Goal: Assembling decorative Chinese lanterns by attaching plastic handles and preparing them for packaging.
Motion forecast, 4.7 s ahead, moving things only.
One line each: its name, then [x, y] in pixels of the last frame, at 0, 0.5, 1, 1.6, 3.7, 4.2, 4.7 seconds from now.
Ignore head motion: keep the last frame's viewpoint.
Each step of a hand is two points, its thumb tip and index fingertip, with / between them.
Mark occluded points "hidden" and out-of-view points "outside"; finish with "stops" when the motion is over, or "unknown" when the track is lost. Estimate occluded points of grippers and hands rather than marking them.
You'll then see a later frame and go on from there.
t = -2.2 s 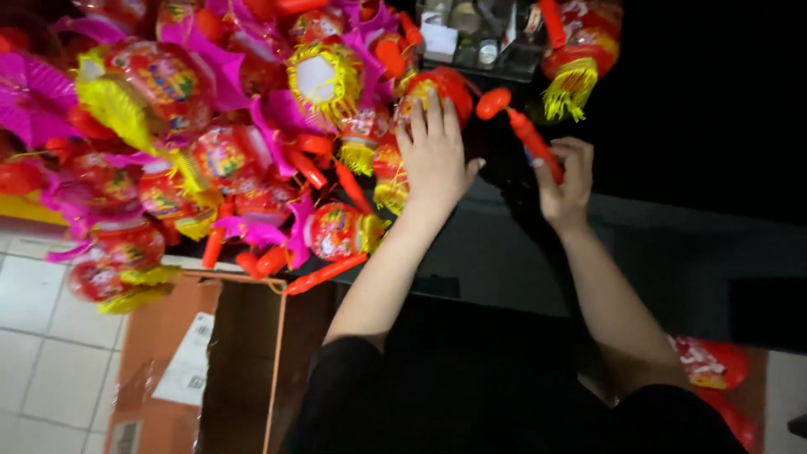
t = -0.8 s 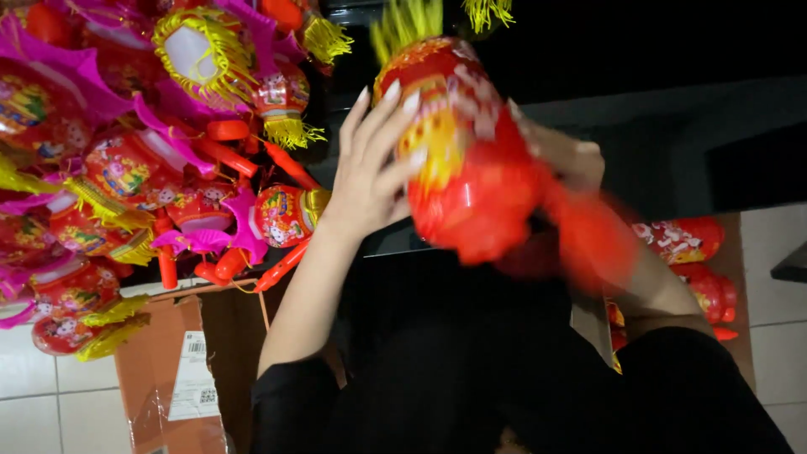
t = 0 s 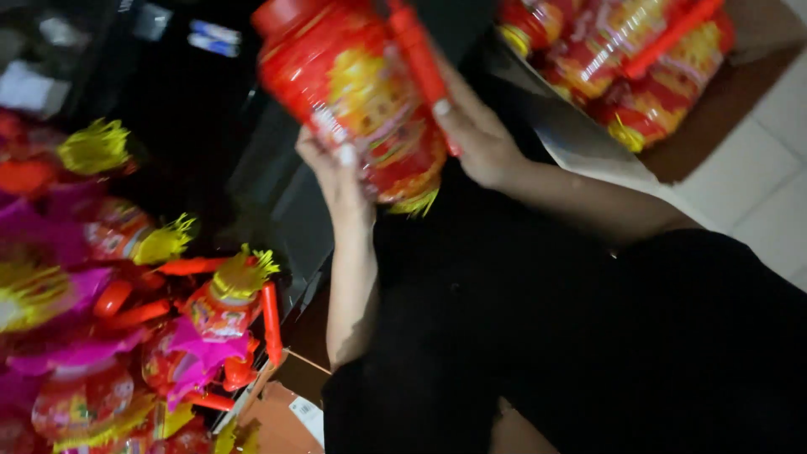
red cylindrical lantern with yellow tassel: [357, 101] [741, 65] [765, 56] [753, 68] [670, 127] stops
left hand: [347, 153]/[319, 120] [720, 90]/[693, 39] [759, 131]/[767, 38] [738, 135]/[736, 53] [125, 76]/[77, 78] [119, 92]/[85, 90] [121, 96]/[91, 93]
right hand: [441, 106]/[424, 50] [759, 111]/[754, 79] [792, 96]/[805, 81] [789, 98]/outside unknown

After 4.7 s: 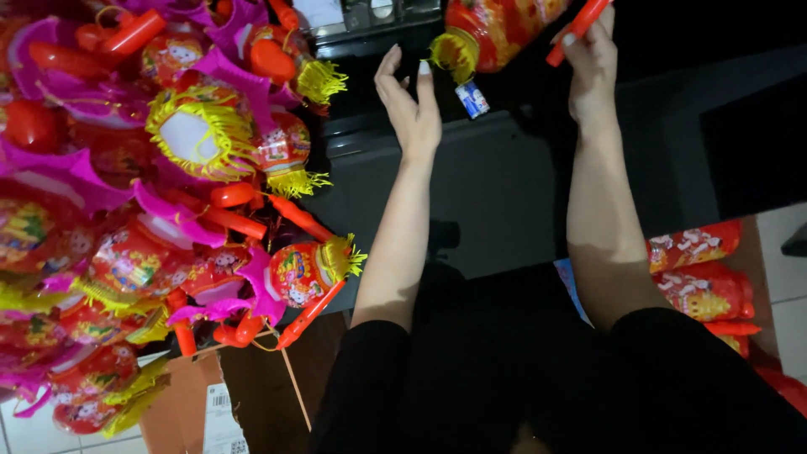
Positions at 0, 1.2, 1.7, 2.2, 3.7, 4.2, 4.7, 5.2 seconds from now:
red cylindrical lantern with yellow tassel: [501, 23] [447, 121] [396, 171] [428, 210] [426, 224] [427, 221] [423, 218] [422, 217]
red plastic handle tube: [577, 30] [701, 117] [468, 159] hidden hidden hidden hidden hidden
left hand: [422, 72]/[402, 53] [478, 184]/[407, 107] [433, 237]/[366, 169] [454, 259]/[381, 190] [456, 260]/[385, 200] stops
right hand: [568, 40]/[563, 34] [665, 175]/[616, 156] [474, 195]/[470, 181] [475, 243]/[468, 206] [411, 241]/[420, 220] [428, 230]/[425, 215] [433, 224]/[451, 233] [402, 230]/[411, 214]

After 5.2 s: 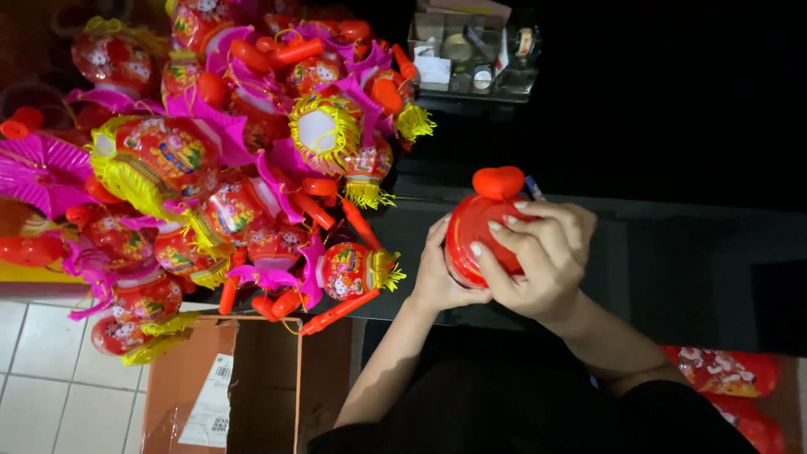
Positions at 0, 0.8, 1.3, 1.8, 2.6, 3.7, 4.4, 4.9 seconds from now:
red cylindrical lantern with yellow tassel: [487, 241] [486, 243] [485, 236] [485, 241] [491, 194] [477, 210] [447, 193] [485, 202]
red plastic handle tube: hidden hidden hidden hidden hidden hidden [536, 222] [528, 188]
left hand: [497, 290]/[451, 219] [499, 291]/[452, 219] [500, 289]/[452, 217] [500, 290]/[451, 216] [451, 238]/[456, 181] [447, 235]/[440, 185] [449, 227]/[456, 195] [453, 222]/[448, 200]
right hand: [477, 239]/[489, 227] [485, 231]/[496, 238] [486, 238]/[493, 223] [495, 234]/[504, 246] [539, 264]/[519, 181] [530, 214]/[537, 169] [532, 231]/[526, 204] [520, 212]/[496, 189]

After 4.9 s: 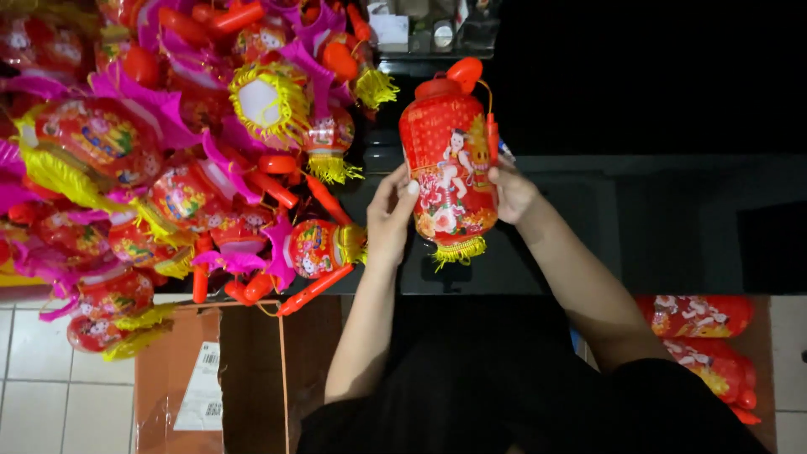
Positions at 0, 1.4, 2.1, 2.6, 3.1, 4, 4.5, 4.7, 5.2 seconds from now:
red cylindrical lantern with yellow tassel: [449, 164] [482, 150] [474, 150] [434, 152] [454, 134] [442, 143] [443, 169] [449, 172] [443, 198]
red plastic handle tube: [493, 146] hidden [533, 140] [491, 167] [503, 152] [515, 164] [495, 167] [502, 168] [524, 194]
left hand: [416, 186]/[411, 165] [466, 237]/[467, 259] [462, 244]/[471, 233] [460, 241]/[461, 253] [463, 223]/[455, 208] [471, 195]/[400, 132] [449, 191]/[427, 152] [456, 210]/[431, 150] [468, 261]/[401, 147]
right hand: [485, 171]/[461, 149] [516, 164]/[489, 129] [511, 164]/[501, 127] [480, 198]/[457, 146] [482, 185]/[472, 137] [513, 170]/[492, 134] [485, 191]/[460, 158] [486, 202]/[473, 178] [480, 245]/[487, 164]

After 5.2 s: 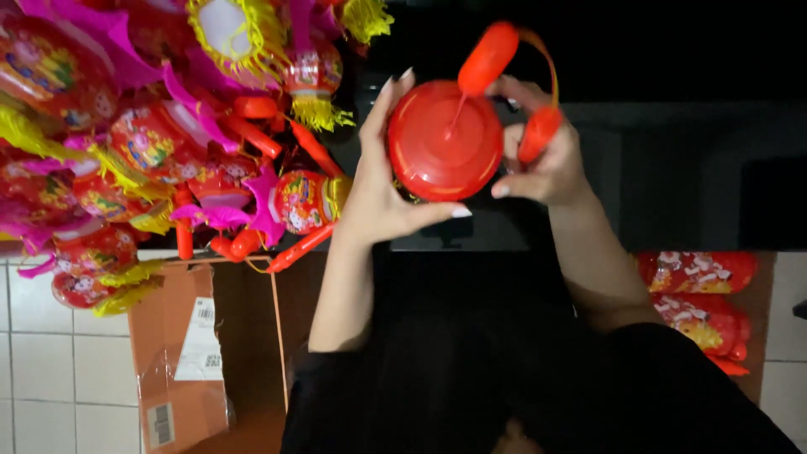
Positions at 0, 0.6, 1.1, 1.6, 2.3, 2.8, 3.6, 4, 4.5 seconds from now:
red cylindrical lantern with yellow tassel: [444, 141] [433, 106] [449, 115] [443, 136] [455, 198] [427, 142] [388, 94] stops
red plastic handle tube: [537, 136] [494, 178] [549, 109] [520, 137] [524, 193] [518, 125] [531, 143] [525, 135] [535, 132]
left hand: [471, 212]/[396, 78] [464, 149]/[442, 109] [463, 189]/[389, 95] [405, 158]/[433, 115] [432, 241]/[451, 262] [442, 162]/[386, 110] [502, 120]/[509, 97] [503, 115]/[501, 97] [491, 108]/[490, 92]
right hand: [484, 195]/[496, 101] [458, 168]/[467, 130] [502, 116]/[502, 67] [525, 109]/[485, 103] [522, 237]/[512, 227] [529, 123]/[510, 102] [528, 155]/[531, 127] [544, 138]/[534, 151] [551, 137]/[545, 150]

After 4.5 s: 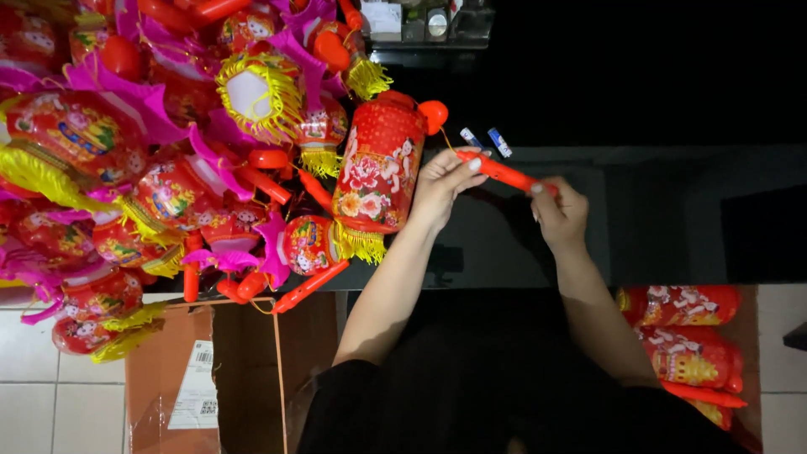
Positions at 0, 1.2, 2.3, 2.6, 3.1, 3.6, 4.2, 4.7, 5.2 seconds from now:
red plastic handle tube: [520, 180] [513, 179] [465, 164] [458, 164] [466, 171] [474, 173] [474, 172] [465, 164] [474, 168]
blue and white battery: [470, 139] [470, 139] [470, 139] [472, 137] [490, 123] [493, 125] [492, 133] hidden hidden
blue and white battery: [499, 143] [499, 143] [499, 143] hidden hidden hidden hidden [525, 125] [509, 119]
left hand: [479, 161]/[478, 147] [469, 157]/[470, 149] [452, 155]/[445, 155] [451, 151]/[441, 157] [466, 154]/[452, 156] [487, 165]/[461, 163] [488, 167]/[458, 165] [477, 154]/[451, 158] [483, 166]/[458, 166]
right hand: [534, 184]/[531, 196] [526, 188]/[521, 186] [472, 176]/[472, 158] [466, 135]/[477, 96] [492, 112]/[497, 100] [504, 109]/[508, 98] [491, 126]/[497, 119] [534, 100]/[523, 99] [517, 102]/[508, 91]

